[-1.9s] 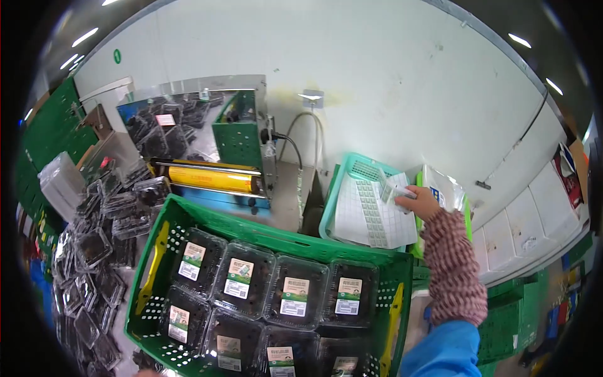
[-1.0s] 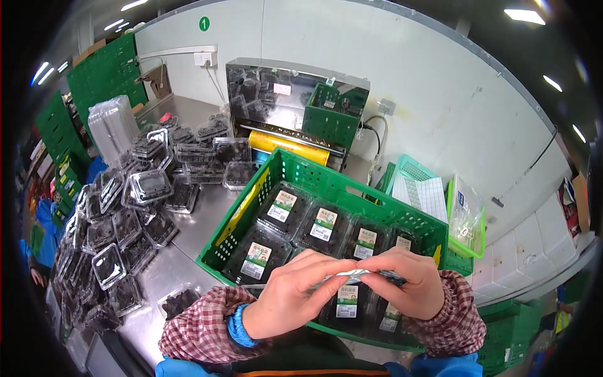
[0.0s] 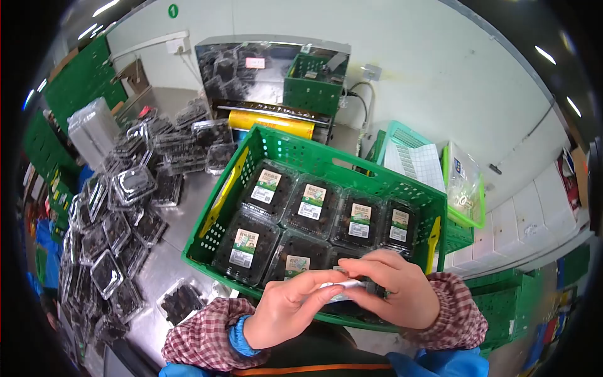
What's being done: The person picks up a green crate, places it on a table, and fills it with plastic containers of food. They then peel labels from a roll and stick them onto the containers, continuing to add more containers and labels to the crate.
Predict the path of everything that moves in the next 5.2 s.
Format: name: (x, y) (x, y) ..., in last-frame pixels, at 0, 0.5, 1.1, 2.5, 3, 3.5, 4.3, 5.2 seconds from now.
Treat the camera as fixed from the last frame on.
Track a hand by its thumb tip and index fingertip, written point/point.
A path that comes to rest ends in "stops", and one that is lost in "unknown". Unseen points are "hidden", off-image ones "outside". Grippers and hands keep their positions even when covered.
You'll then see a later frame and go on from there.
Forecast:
sheet of small green stickers: (343, 287) (294, 286) (342, 292) hidden hidden hidden hidden hidden
clear container of dark food: (181, 302) (181, 302) (181, 302) (181, 302) (159, 323) (306, 205) hidden hidden
clear container of dark food: hidden hidden hidden (78, 281) (128, 299) (246, 193) hidden hidden
clear container of dark food: hidden hidden hidden hidden hidden hidden (132, 212) (154, 267)
left hand: (335, 294)/(339, 275) (290, 273)/(296, 257) (332, 288)/(334, 278) outside (134, 307)/(132, 307) (220, 193)/(210, 183) (128, 227)/(117, 224) (142, 273)/(147, 268)
right hand: (354, 292)/(349, 267) (421, 267)/(421, 267) (357, 298)/(359, 266) (229, 278)/(221, 252) (171, 319)/(171, 309) (314, 207)/(318, 195) (184, 156)/(192, 165) (154, 228)/(160, 231)

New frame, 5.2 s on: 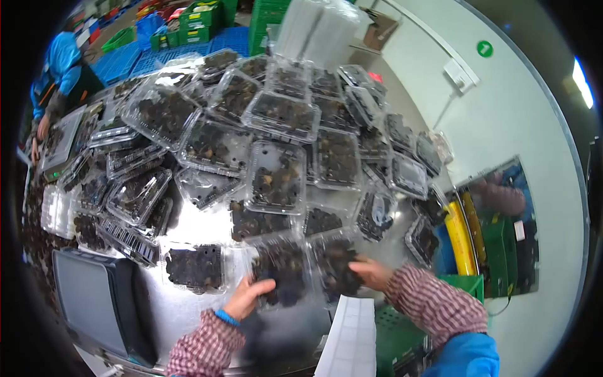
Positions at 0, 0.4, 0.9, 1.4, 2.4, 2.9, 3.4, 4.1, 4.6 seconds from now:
clear container of dark food: (280, 271) (325, 252) (415, 367) (410, 355) (405, 360) stops
clear container of dark food: (334, 264) (394, 257) outside stops
clear container of dark food: hidden hidden (417, 250) (417, 250) (487, 296) (447, 367) stops
clear container of dark food: hidden hidden hidden hidden (292, 202) (476, 348) outside outside outside
clear container of dark food: hidden hidden hidden hidden hidden hidden (419, 291) (395, 242) outside
left hand: (272, 282)/(276, 273) (327, 281)/(335, 271) (437, 376)/(432, 354) outside/(422, 363) (292, 206)/(271, 196) (476, 361)/(480, 347) (432, 297)/(449, 281) (397, 257)/(390, 243) outside
right hand: (348, 264)/(336, 257) (424, 281)/(413, 249) outside outside (495, 319)/(502, 304) outside/(478, 374) outside outside outside

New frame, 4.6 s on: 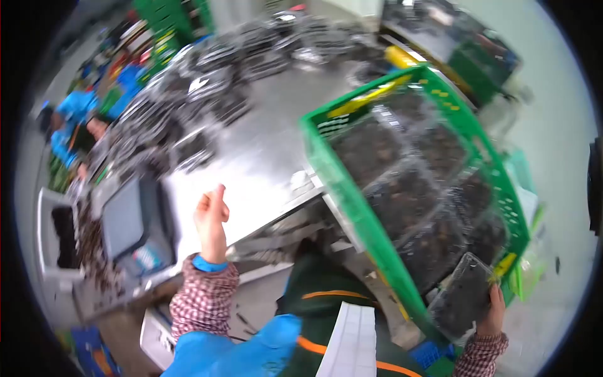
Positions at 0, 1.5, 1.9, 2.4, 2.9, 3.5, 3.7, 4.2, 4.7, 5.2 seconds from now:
strip of large product labels: hidden (302, 153) (302, 154) (321, 117) (354, 200) (342, 165) (395, 189) (391, 156) (418, 225) (460, 233)
clear container of dark food: (462, 297) hidden hidden hidden hidden hidden hidden hidden (470, 278) (470, 278)
beige, green and white product label: hidden hidden hidden (418, 85) (411, 105) stops
beige, green and white product label: hidden hidden hidden (327, 136) (375, 171) (409, 199) stops
beige, green and white product label: hidden hidden hidden hidden hidden hidden hidden hidden (493, 185) (479, 190)
left hand: (224, 196)/(230, 208) (287, 165)/(298, 158) (296, 173)/(304, 165) (321, 135)/(316, 107) (348, 205)/(347, 195) (331, 182)/(342, 163) (385, 189)/(387, 178) (383, 191)/(396, 148) (412, 232)/(414, 216) (433, 263)/(434, 249)
right hand: (493, 288)/(487, 277) (331, 159)/(329, 116) (336, 144)/(336, 121) (423, 84)/(426, 84) (366, 212)/(359, 183) (417, 198)/(430, 168) (409, 205)/(413, 161) (455, 144)/(464, 118) (502, 182)/(502, 174) (509, 226)/(512, 207)

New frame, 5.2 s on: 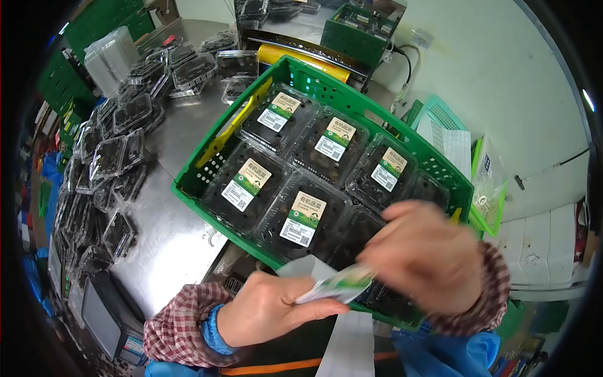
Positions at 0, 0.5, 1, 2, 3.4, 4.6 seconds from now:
sheet of small green stickers: hidden hidden hidden hidden (227, 284) (285, 260)
strip of large product labels: (330, 283) (334, 280) (328, 276) (212, 296) hidden hidden
beige, green and white product label: (343, 281) (361, 251) stops
beige, green and white product label: hidden hidden (295, 275) (430, 208) stops
left hand: (319, 309)/(318, 292) (331, 301)/(341, 268) (320, 298)/(335, 248) (198, 302)/(200, 298) (214, 279)/(217, 255) (265, 269)/(269, 238)
right hand: (396, 261)/(392, 242) (384, 287)/(396, 230) (417, 273)/(421, 258) outside (245, 282)/(244, 246) (396, 166)/(404, 163)

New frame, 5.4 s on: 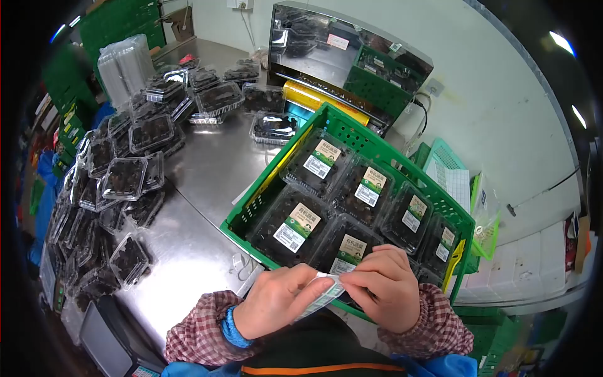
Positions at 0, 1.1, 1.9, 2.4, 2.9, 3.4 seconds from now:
sheet of small green stickers: (322, 294) (258, 306) (254, 317) (248, 300) (316, 317) (350, 326)
small green sticker: hidden hidden hidden (364, 217) (354, 251) (354, 251)
left hand: (326, 285)/(318, 278) (262, 293)/(263, 285) (255, 299)/(255, 294) (247, 309)/(247, 283) (311, 317)/(315, 295) (351, 327)/(346, 313)
right hand: (350, 282)/(350, 273) (275, 295)/(265, 279) (275, 297)/(265, 285) (357, 228)/(361, 223) (346, 309)/(351, 282) (368, 326)/(373, 317)

